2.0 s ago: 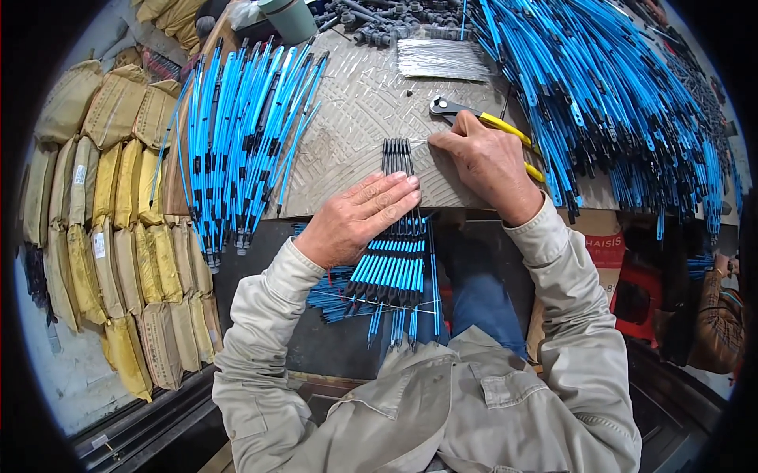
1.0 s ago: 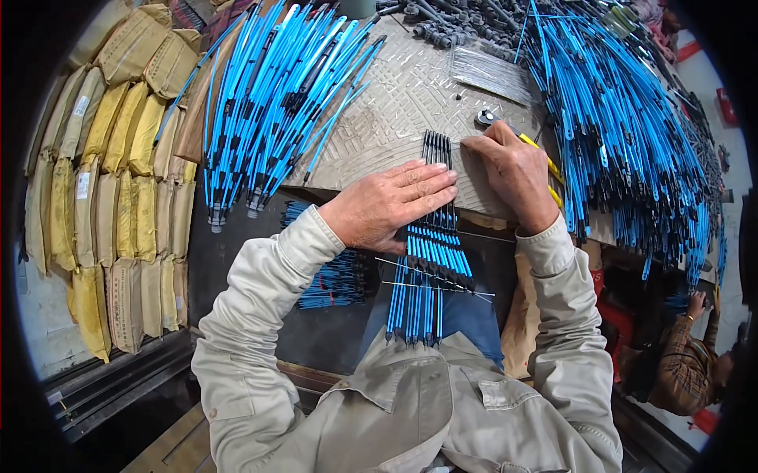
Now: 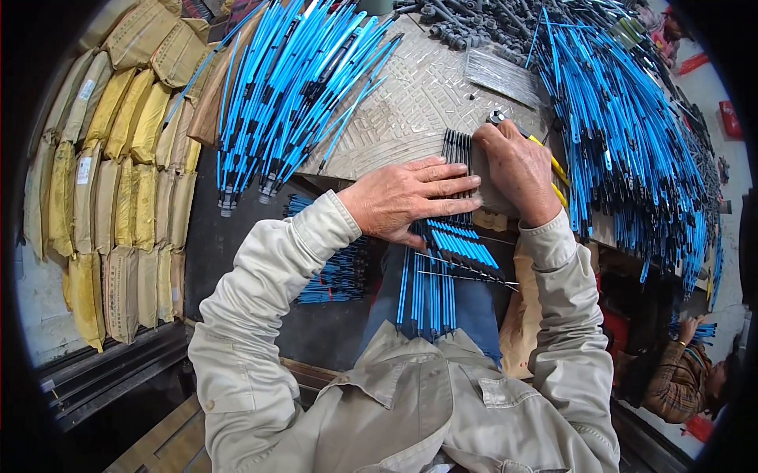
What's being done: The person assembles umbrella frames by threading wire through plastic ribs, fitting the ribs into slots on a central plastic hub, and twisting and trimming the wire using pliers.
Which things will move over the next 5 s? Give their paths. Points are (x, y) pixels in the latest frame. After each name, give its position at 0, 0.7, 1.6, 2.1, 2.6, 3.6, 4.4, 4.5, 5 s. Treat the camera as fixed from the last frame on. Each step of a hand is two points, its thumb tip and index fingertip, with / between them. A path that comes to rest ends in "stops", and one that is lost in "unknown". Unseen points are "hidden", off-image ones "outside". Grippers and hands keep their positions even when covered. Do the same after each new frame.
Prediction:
bundle of blue umbrella ribs: (448, 239) (449, 238) (449, 239) (450, 241) (451, 239) (460, 214) (521, 289) (531, 317) (505, 311)
thin metal wire: (469, 136) (467, 135) (458, 132) (466, 134) (468, 148) (458, 138) (496, 213) (500, 221) (514, 257)
left hand: (416, 239)/(478, 201) (422, 241)/(479, 203) (416, 233)/(477, 199) (428, 238)/(477, 198) (453, 257)/(476, 192) (477, 231)/(473, 188) (512, 294)/(524, 259) (520, 330)/(531, 298) (467, 303)/(474, 288)
right hand: (487, 142)/(482, 140) (482, 142)/(480, 137) (483, 147)/(467, 127) (485, 139)/(489, 137) (492, 271)/(502, 247) (542, 220)/(555, 202) (545, 284)/(536, 254) (552, 310)/(543, 282) (505, 294)/(490, 281)

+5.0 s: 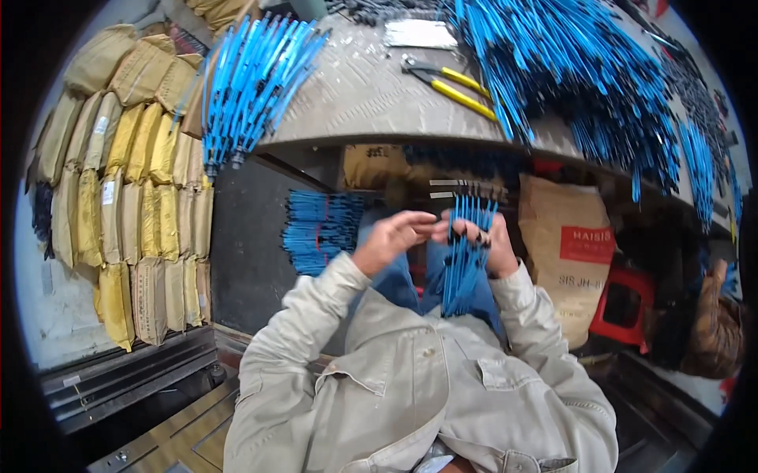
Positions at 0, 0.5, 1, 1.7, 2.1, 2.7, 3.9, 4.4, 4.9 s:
bundle of blue umbrella ribs: (467, 242) (459, 243) (460, 250) (457, 298) (457, 287) (456, 272) (457, 281) (459, 277) (454, 273)
gray slotted plastic hub: hidden (369, 22) (409, 145) (422, 240) (423, 235) (424, 215) (420, 226) stops
thin metal wire: (462, 183) (449, 201) (452, 204) (460, 246) (457, 235) (454, 219) (456, 231) stops
left hand: (417, 233)/(431, 224) (367, 25)/(366, 13) (409, 141)/(409, 123) (407, 243)/(417, 218) (406, 241)/(414, 211) (430, 239)/(418, 198) (421, 250)/(409, 208) (424, 244)/(411, 206) (428, 246)/(413, 203)
right hand: (459, 221)/(445, 215) (447, 232)/(434, 225) (446, 241)/(434, 229) (447, 286)/(434, 274) unknown

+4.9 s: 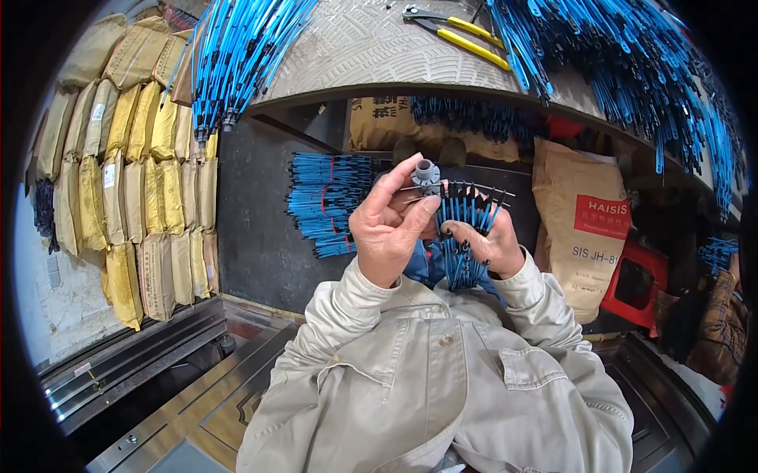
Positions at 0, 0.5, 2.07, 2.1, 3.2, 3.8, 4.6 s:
bundle of blue umbrella ribs: (463, 234) (466, 230) (460, 234) (462, 234) (468, 239) (474, 242) (465, 257)
gray slotted plastic hub: (426, 177) (434, 172) (430, 183) (432, 181) (437, 192) (448, 190) (433, 219)
thin metal wire: (464, 183) (470, 183) (474, 185) (476, 184) (473, 179) (491, 188) (464, 197)
left hand: (433, 202)/(416, 154) (436, 201)/(420, 155) (429, 195)/(425, 161) (430, 195)/(426, 162) (429, 206)/(433, 171) (440, 205)/(444, 172) (415, 226)/(440, 200)
right hand: (448, 230)/(437, 201) (449, 224)/(440, 206) (447, 216)/(449, 183) (450, 219)/(451, 183) (454, 213)/(455, 199) (470, 220)/(467, 192) (457, 231)/(447, 216)

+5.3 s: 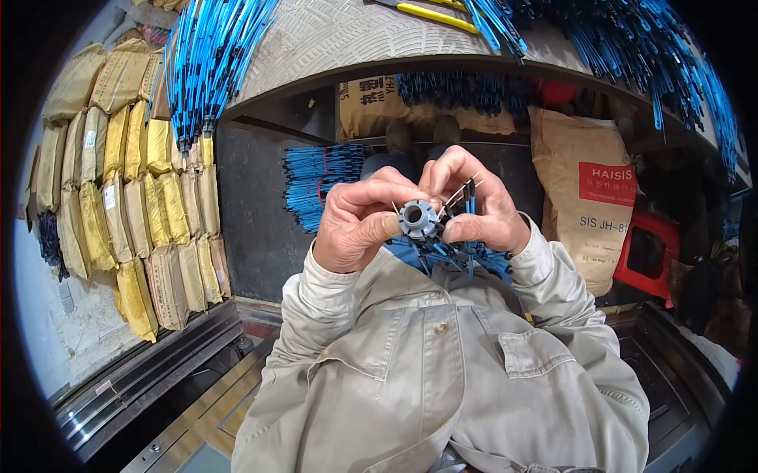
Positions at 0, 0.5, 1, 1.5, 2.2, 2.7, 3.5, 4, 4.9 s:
bundle of blue umbrella ribs: (450, 242) (459, 262) (430, 234) (418, 220) (426, 209) (428, 216) (422, 204) (429, 198) (441, 194)
gray slotted plastic hub: (417, 219) (445, 239) (425, 184) (390, 167) (395, 163) (392, 171) (374, 170) (386, 169) (401, 163)
thin metal wire: (452, 199) (480, 223) (463, 204) (429, 186) (427, 152) (430, 171) (404, 158) (424, 155) (440, 155)
left hand: (398, 229)/(418, 201) (422, 274)/(450, 236) (430, 206)/(423, 160) (402, 182)/(390, 151) (402, 178)/(395, 149) (405, 187)/(398, 157) (384, 179)/(376, 151) (403, 173)/(391, 154) (422, 172)/(407, 149)
right hand: (446, 234)/(442, 200) (458, 268)/(464, 236) (420, 215)/(450, 199) (418, 200)/(431, 183) (423, 186)/(426, 163) (414, 210)/(415, 180) (426, 183)/(411, 152) (434, 181)/(436, 157) (453, 178)/(456, 170)

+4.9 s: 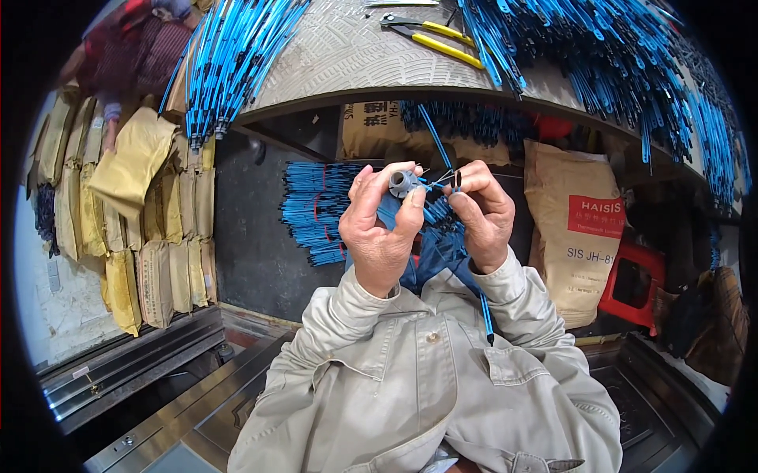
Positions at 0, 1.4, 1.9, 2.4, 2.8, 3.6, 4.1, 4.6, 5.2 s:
bundle of blue umbrella ribs: (436, 215) (422, 212) (412, 211) (414, 215) (410, 224) (412, 244) (424, 240) (469, 214) (296, 297)
gray slotted plastic hub: (403, 184) (389, 179) (379, 176) (376, 185) (380, 199) (372, 234) (389, 233) (455, 225) (256, 281)
thin metal wire: (438, 180) (420, 171) (408, 168) (400, 168) (405, 180) hidden hidden hidden hidden
left hand: (421, 194)/(409, 172) (407, 186)/(398, 168) (393, 184)/(385, 165) (384, 192)/(382, 168) (399, 205)/(386, 180) (381, 248)/(386, 210) (426, 226)/(408, 210) (467, 237)/(451, 214) (275, 263)/(254, 264)
right hand: (449, 202)/(452, 195) (435, 213)/(442, 189) (428, 219)/(424, 186) (437, 210)/(415, 181) (443, 235)/(417, 189) (430, 235)/(418, 223) (445, 246)/(431, 235) (479, 237)/(478, 235) (376, 143)/(373, 143)

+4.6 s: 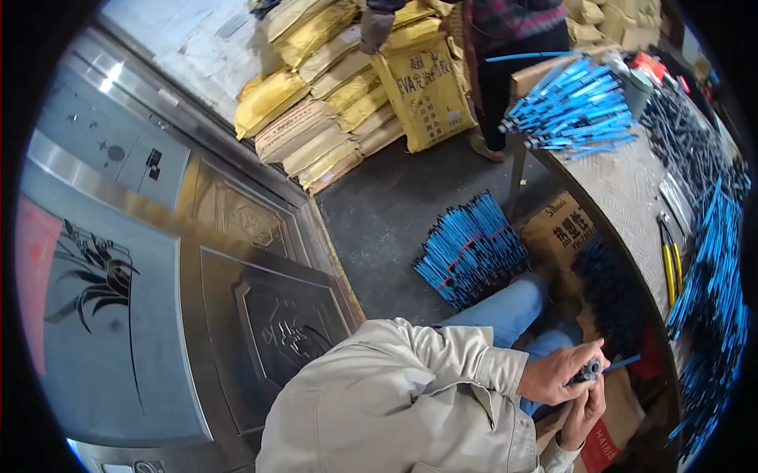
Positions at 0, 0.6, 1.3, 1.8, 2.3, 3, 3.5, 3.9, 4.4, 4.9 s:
bundle of blue umbrella ribs: (596, 371) (516, 319) (525, 314) (544, 312) (546, 318) (544, 312) (542, 320) (542, 330) (547, 330) (549, 322)
gray slotted plastic hub: (590, 370) (501, 277) (539, 280) (536, 296) (538, 299) (537, 297) (531, 311) (525, 326) (535, 322) (539, 314)
yellow-handled pliers: (669, 258) (669, 258) (671, 245) (578, 330) (558, 341) (595, 322) (576, 355) (557, 378) (556, 382) (561, 369)
thin metal wire: hidden hidden hidden (548, 302) (543, 311) (550, 304) (544, 321) (533, 339) (541, 337) (545, 328)
left hand: (586, 382)/(597, 363) (527, 285)/(526, 272) (547, 296)/(548, 277) (549, 309)/(554, 290) (551, 317)/(555, 297) (548, 313)/(552, 292) (535, 329)/(562, 308) (513, 378)/(558, 336) (523, 371)/(564, 335) (524, 366)/(564, 330)
right hand: (580, 387)/(580, 385) (617, 289)/(611, 284) (665, 251)/(676, 261) (589, 343)/(597, 316) (564, 355)/(571, 338) (598, 302)/(604, 297) (578, 371)/(600, 356) (559, 409)/(551, 393) (563, 419)/(563, 377) (576, 412)/(573, 371)

